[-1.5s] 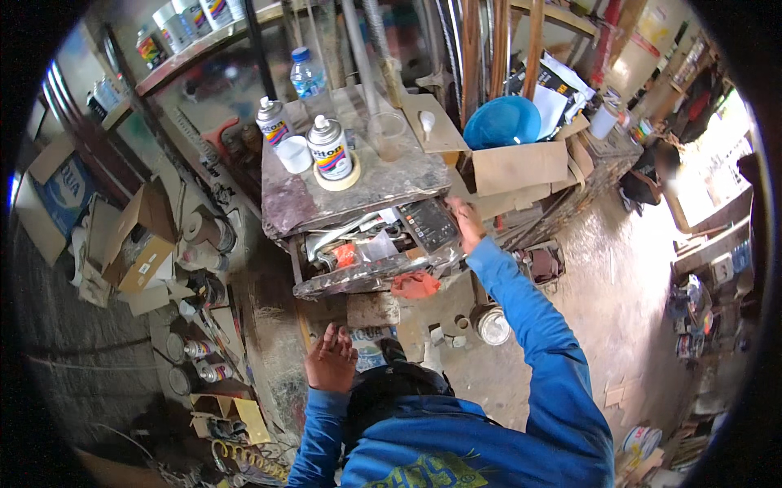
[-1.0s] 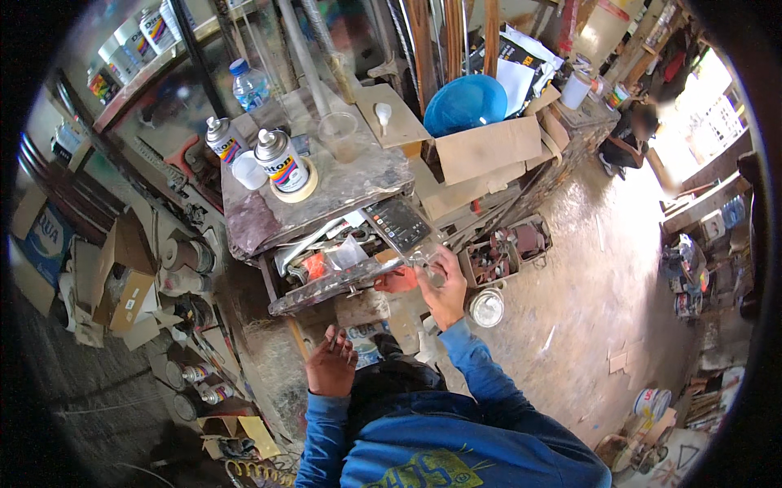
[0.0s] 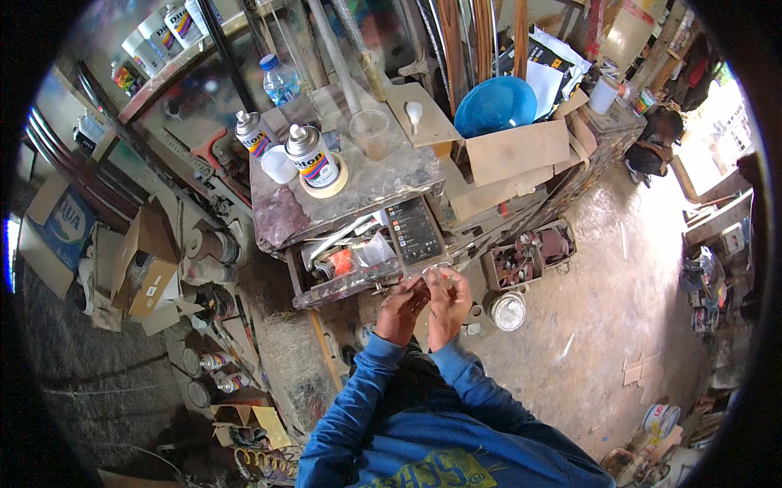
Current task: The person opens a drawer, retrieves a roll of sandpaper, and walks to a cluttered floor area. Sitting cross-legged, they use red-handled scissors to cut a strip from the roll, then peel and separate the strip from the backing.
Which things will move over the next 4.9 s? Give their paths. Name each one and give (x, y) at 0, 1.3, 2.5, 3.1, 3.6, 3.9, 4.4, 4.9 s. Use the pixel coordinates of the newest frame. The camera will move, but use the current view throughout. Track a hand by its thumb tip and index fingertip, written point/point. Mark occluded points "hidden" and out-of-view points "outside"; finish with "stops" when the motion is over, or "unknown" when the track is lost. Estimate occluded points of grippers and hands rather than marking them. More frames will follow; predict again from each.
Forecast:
paint-stained wooden drawer: (369, 254) (369, 254) (363, 252) (365, 252) (365, 252) (360, 252) (352, 238) (364, 241)
left hand: (407, 291)/(417, 279) (427, 270)/(428, 271) (313, 315)/(308, 307) (317, 315)/(311, 304) (307, 314)/(294, 300) (300, 309)/(269, 274) (283, 269)/(263, 222) (296, 260)/(302, 262)
right hand: (433, 275)/(443, 270) (429, 284)/(441, 267) (438, 243)/(450, 235) (433, 245)/(449, 227) (456, 251)/(463, 237) (458, 246)/(468, 223) (440, 215)/(430, 181) (438, 216)/(438, 216)

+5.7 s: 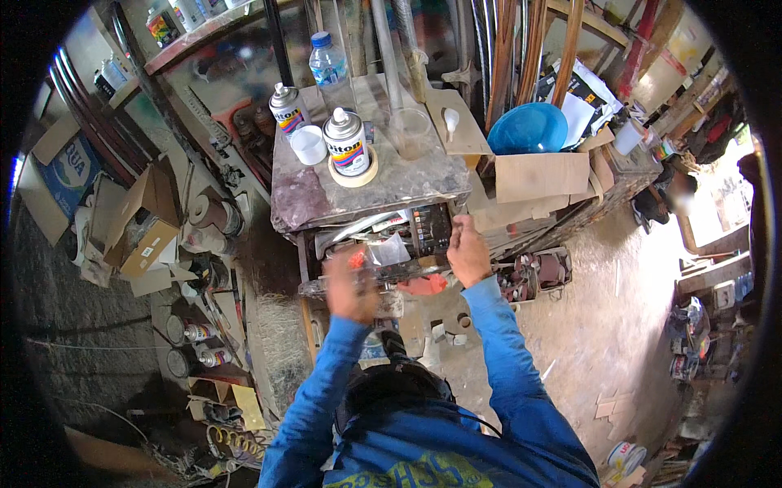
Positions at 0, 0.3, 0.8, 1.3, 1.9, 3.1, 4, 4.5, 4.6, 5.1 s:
black smartphone: (431, 229) (431, 230) (429, 229) (450, 231) (444, 234) (440, 222) stops
left hand: (363, 275)/(353, 254) (395, 252)/(397, 239) (390, 270)/(388, 245) (447, 251)/(426, 209) (443, 249)/(430, 216) (441, 259)/(451, 249) (437, 263)/(444, 256) (441, 264)/(441, 258) (440, 264)/(441, 258) (442, 284)/(466, 264)
right hand: (454, 233)/(458, 219) (444, 245)/(446, 242) (454, 244)/(452, 239) (454, 264)/(454, 260) (454, 253)/(454, 252) (463, 243)/(458, 237) (460, 267)/(461, 256) (451, 271)/(457, 264) (448, 272)/(449, 269) (456, 277)/(451, 277)

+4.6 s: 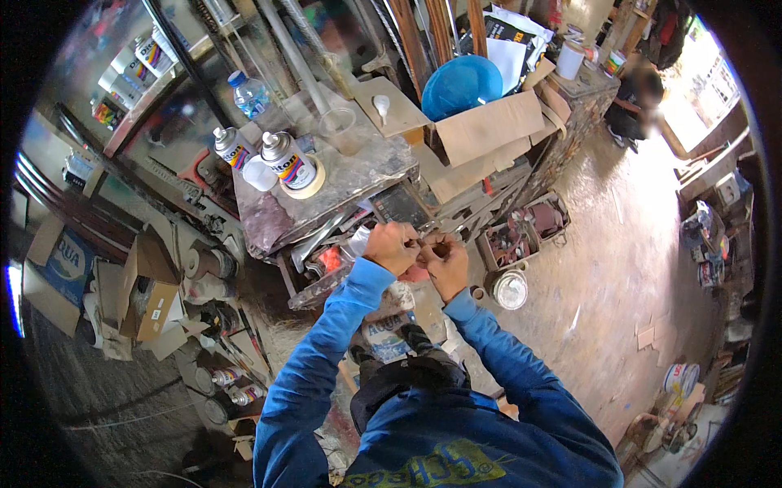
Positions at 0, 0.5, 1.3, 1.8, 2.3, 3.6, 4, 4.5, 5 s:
black smartphone: (400, 206) (400, 206) (395, 203) (399, 222) (403, 228) (388, 211) stops
left hand: (411, 243)/(412, 237) (420, 261)/(436, 235) (417, 242)/(421, 241) (366, 227)/(410, 196) (396, 214)/(412, 204) (350, 258)/(362, 229) (318, 317)/(268, 321) (310, 313)/(263, 321) (302, 291)/(255, 294)
right hand: (422, 248)/(424, 245) (433, 250)/(428, 252) (432, 244)/(427, 251) (420, 262)/(423, 269) (434, 257)/(429, 259) (442, 252)/(446, 248) (445, 244)/(454, 246) (450, 243)/(458, 250) (437, 222)/(445, 229)

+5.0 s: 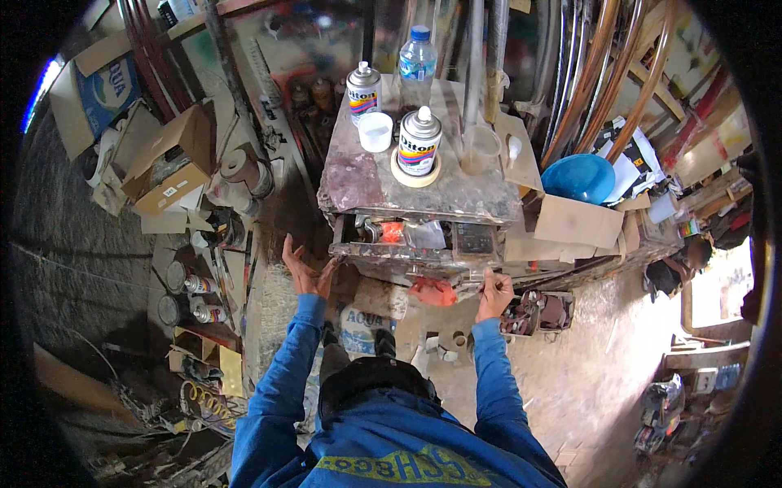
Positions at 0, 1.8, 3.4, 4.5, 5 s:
paint-stained wooden drawer: (415, 243) (411, 226) (411, 226) (411, 226) hidden
left hand: (336, 259)/(290, 235) (291, 409)/(284, 389) (439, 432)/(454, 423) (351, 440)/(359, 437) (533, 406)/(526, 408)
right hand: (489, 271)/(491, 281) (359, 381)/(352, 376) (439, 410)/(439, 411) (416, 483)/(408, 477) (503, 476)/(502, 467)

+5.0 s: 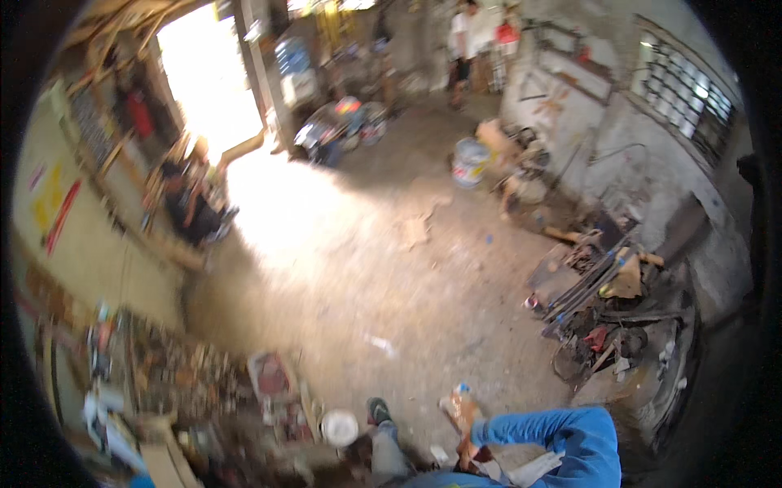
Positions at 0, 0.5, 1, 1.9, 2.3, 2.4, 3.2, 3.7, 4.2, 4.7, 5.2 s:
round sandpaper roll: hidden hidden hidden (512, 134) (512, 134) (512, 134) (510, 144) (520, 102) (473, 109) (441, 115) (468, 144)
left hand: (336, 442)/(344, 441) (329, 282)/(335, 292) (385, 214)/(381, 221) (432, 130)/(432, 137) (429, 132)/(426, 138) (448, 129)/(444, 136) (461, 131)/(459, 133) (466, 122)/(466, 126) (481, 111)/(481, 118) (453, 117)/(456, 127) (477, 150)/(481, 160)
right hand: (434, 413)/(428, 407) (447, 356)/(451, 354) (411, 150)/(401, 140) (471, 70)/(461, 70) (485, 109)/(484, 113) (491, 114)/(491, 116) (509, 148)/(513, 155) (511, 107)/(518, 109) (466, 108)/(466, 117) (427, 124)/(431, 125) (458, 149)/(458, 159)

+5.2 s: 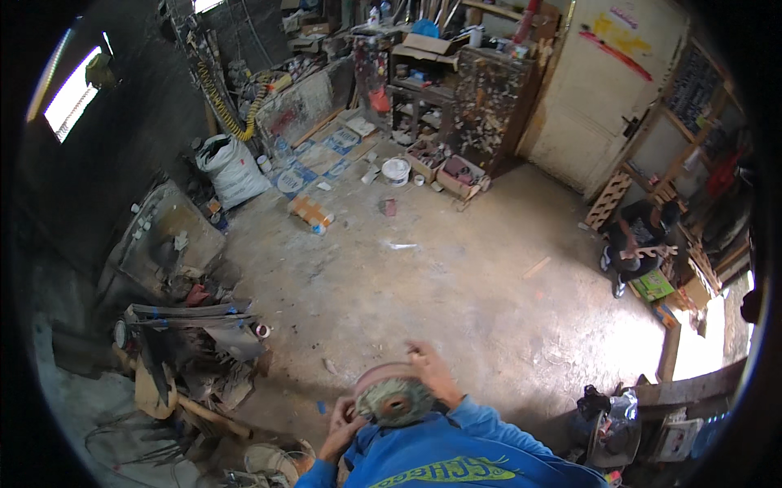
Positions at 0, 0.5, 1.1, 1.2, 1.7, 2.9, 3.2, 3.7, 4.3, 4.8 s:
round sandpaper roll: (393, 395) (415, 217) (420, 123) (419, 120) (409, 152) (392, 110) (386, 114) (390, 128) (401, 149) (387, 117)
left hand: (370, 417)/(360, 399) (418, 209)/(418, 201) (426, 121)/(426, 119) (428, 114)/(428, 113) (418, 159)/(417, 162) (409, 106)/(409, 109) (406, 100)/(408, 103) (415, 114)/(412, 123) (418, 140)/(423, 145) (399, 112)/(404, 114)
right hand: (414, 356)/(409, 346) (433, 208)/(428, 209) (439, 125)/(435, 130) (442, 118)/(436, 123) (409, 137)/(411, 145) (413, 103)/(413, 109) (410, 115)/(413, 122) (417, 128)/(418, 134) (425, 146)/(424, 151) (405, 116)/(406, 122)

